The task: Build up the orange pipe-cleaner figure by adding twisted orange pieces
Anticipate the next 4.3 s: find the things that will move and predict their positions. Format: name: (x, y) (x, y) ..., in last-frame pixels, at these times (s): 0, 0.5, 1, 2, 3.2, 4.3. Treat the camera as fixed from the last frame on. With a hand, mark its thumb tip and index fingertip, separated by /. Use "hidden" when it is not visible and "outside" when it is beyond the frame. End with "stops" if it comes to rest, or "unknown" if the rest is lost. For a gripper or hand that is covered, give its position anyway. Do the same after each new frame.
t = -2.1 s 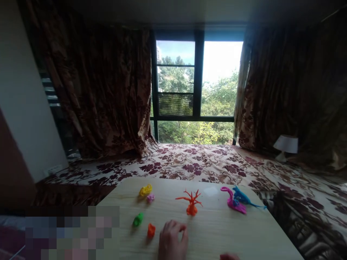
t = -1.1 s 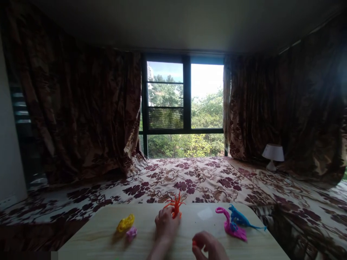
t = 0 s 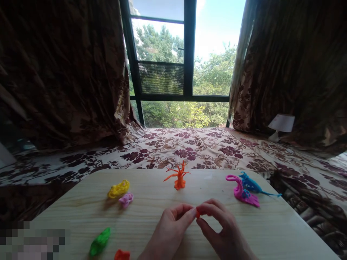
small twisted orange piece: (197, 214) (198, 214) (198, 219) (198, 215) (198, 214) (208, 219)
left hand: (197, 208)/(201, 209) (197, 210)/(199, 220) (198, 212)/(197, 223) (199, 212)/(199, 224) (199, 216)/(200, 218) (195, 222)/(200, 227)
right hand: (202, 219)/(197, 215) (203, 221)/(198, 214) (200, 222)/(197, 222) (203, 220)/(199, 221) (203, 216)/(200, 215) (215, 220)/(209, 224)

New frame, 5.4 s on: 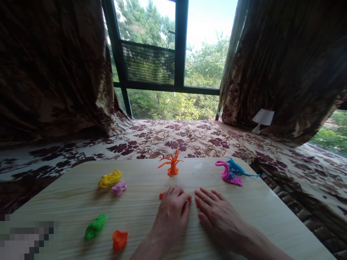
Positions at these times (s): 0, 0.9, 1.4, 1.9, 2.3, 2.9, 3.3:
small twisted orange piece: (197, 203) (195, 208) (202, 213) (198, 206) (199, 207) (200, 204) (194, 196)
right hand: (203, 219)/(194, 201) (201, 234)/(194, 205) (217, 226)/(205, 206) (222, 227)/(203, 206) (217, 223)/(203, 205) (211, 199)/(200, 196) (199, 197)/(195, 199)

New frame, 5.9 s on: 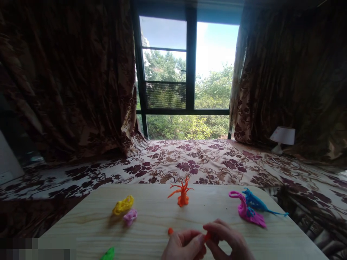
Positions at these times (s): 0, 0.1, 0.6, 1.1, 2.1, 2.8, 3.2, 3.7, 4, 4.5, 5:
left hand: (205, 234)/(209, 242) (206, 234)/(209, 243) (205, 234)/(207, 235) (207, 236)/(208, 234) (204, 230)/(212, 238) (197, 226)/(204, 230) (196, 226)/(201, 233) stops
right hand: (210, 241)/(203, 233) (210, 241)/(204, 235) (211, 238)/(207, 233) (211, 238)/(206, 233) (210, 242)/(205, 239) outside/(209, 241) outside unknown

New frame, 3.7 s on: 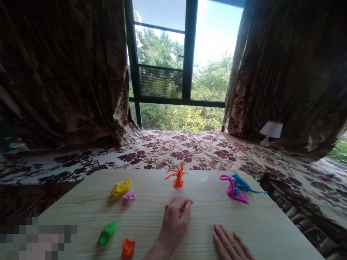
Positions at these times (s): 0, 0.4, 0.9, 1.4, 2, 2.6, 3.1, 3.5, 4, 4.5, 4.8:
small twisted orange piece: hidden hidden hidden hidden hidden (199, 210) (200, 215) (210, 208) (205, 220) (204, 218) (202, 218)
small orange scrap: hidden hidden hidden hidden hidden hidden hidden (194, 207) (190, 216) hidden hidden
left hand: (190, 202)/(194, 207) (190, 202)/(195, 207) (191, 203)/(196, 207) (191, 203)/(196, 207) (193, 205)/(198, 204) (200, 207)/(204, 208) (202, 210)/(203, 220) (193, 208)/(194, 213) (188, 216)/(195, 216) (189, 214)/(196, 212) (190, 213)/(197, 213)

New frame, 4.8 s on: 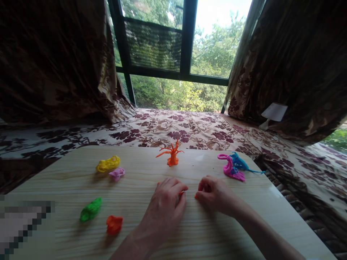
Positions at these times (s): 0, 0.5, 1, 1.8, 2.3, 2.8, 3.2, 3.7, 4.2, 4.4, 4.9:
small twisted orange piece: (196, 196) (198, 189) (193, 191) (193, 188) (193, 189) (193, 186) stops
left hand: (182, 193)/(190, 192) (187, 191)/(192, 195) (192, 188)/(192, 196) (193, 187)/(194, 194) (194, 189)/(195, 196) (193, 187)/(194, 193) (192, 186)/(193, 194) (190, 185)/(195, 187) (190, 182)/(192, 192) (188, 182)/(192, 193) (191, 186)/(193, 191)
right hand: (199, 194)/(200, 194) (200, 187)/(199, 190) (198, 190)/(197, 193) (196, 186)/(194, 191) (197, 187)/(196, 195) (196, 186)/(196, 193) (197, 185)/(197, 195) (198, 184)/(196, 191) (199, 185)/(195, 176) (198, 188)/(193, 186) (199, 186)/(193, 185)

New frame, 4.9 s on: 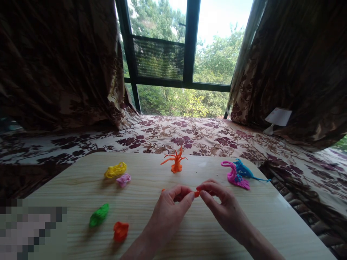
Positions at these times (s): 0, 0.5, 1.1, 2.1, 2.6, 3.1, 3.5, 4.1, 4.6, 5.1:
orange branching figure: (177, 162) (177, 162) (177, 162) (180, 168) (185, 184) stops
small twisted orange piece: (197, 194) (196, 196) (196, 194) (203, 188) (196, 187) (192, 187) (190, 185) (194, 198) (195, 202) (204, 194)
left hand: (195, 193)/(197, 198) (197, 195)/(197, 202) (195, 193)/(196, 200) (182, 172)/(183, 170) (188, 187)/(189, 185) (183, 194)/(189, 200) (187, 191)/(193, 197) (196, 200)/(198, 201) (195, 195)/(196, 204) (200, 203)/(200, 212)
right hand: (202, 193)/(197, 192) (201, 194)/(198, 200) (201, 193)/(197, 191) (206, 187)/(203, 183) (201, 190)/(197, 189) (196, 191)/(191, 190) (195, 191)/(189, 189) (200, 202)/(197, 201) (199, 205)/(194, 205) (205, 192)/(204, 192)

